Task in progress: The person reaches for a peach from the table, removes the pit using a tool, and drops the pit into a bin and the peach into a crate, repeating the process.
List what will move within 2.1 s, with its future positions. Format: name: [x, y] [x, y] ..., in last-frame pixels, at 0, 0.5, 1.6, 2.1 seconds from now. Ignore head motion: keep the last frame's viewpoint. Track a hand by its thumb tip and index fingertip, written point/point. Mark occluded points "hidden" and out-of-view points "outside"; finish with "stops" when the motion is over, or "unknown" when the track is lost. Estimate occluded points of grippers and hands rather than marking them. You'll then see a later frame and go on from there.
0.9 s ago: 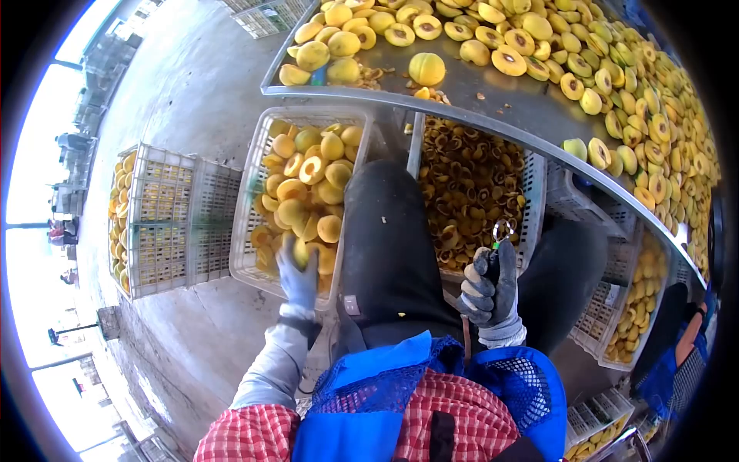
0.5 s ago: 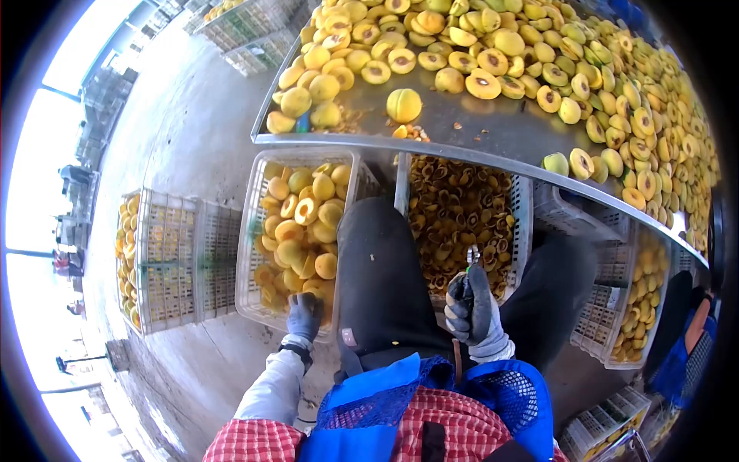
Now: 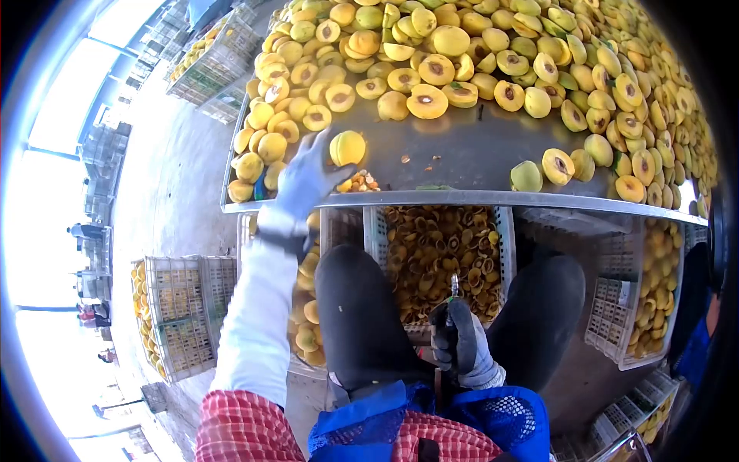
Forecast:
yellow peach half: [348, 148] [417, 254] [404, 291] [414, 296]
metal pitting tool with dark handle: [454, 300] [442, 276] [430, 317] [426, 323]
left hand: [352, 167]/[333, 128] [409, 248]/[429, 213] [407, 295]/[411, 272] [418, 298]/[420, 281]
right hand: [460, 301]/[437, 319] [438, 285]/[433, 286] [425, 329]/[425, 316] [427, 327]/[413, 335]

